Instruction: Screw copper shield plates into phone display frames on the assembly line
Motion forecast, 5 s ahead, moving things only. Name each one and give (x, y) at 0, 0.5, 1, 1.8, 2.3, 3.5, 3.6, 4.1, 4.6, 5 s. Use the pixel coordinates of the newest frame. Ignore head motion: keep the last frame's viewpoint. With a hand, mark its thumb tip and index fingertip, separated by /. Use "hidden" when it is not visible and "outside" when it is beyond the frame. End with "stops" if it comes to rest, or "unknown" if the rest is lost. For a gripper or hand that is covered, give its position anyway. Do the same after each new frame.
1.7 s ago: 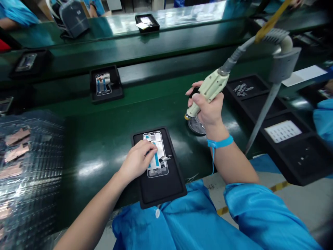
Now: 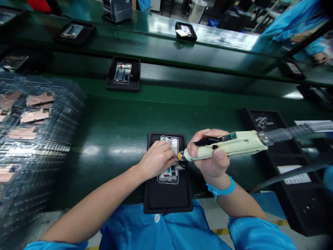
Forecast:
left hand: (178, 159)/(171, 159) (179, 160)/(171, 160) (179, 159)/(171, 161) (178, 158)/(171, 161) (178, 158)/(172, 160) (177, 159)/(174, 157) (177, 158)/(174, 158) (176, 158)/(174, 160) (175, 158)/(173, 161) (177, 159)/(176, 155)
right hand: (215, 150)/(209, 137) (217, 151)/(210, 138) (213, 151)/(207, 139) (211, 151)/(206, 139) (208, 151)/(204, 138) (217, 149)/(211, 137) (217, 149)/(211, 137) (215, 150)/(209, 137) (215, 150)/(209, 138) (217, 148)/(212, 137)

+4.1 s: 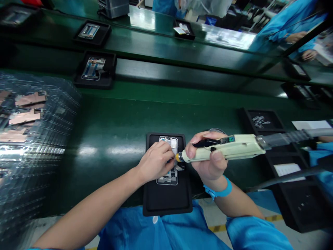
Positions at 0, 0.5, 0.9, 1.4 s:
pale green electric screwdriver: (224, 149) (224, 149) (228, 148) (238, 138)
left hand: (174, 159)/(172, 161) (173, 159)/(171, 162) (175, 160)/(174, 155) (162, 150)/(161, 138)
right hand: (213, 152)/(207, 139) (213, 151)/(207, 139) (216, 150)/(210, 139) (224, 138)/(220, 128)

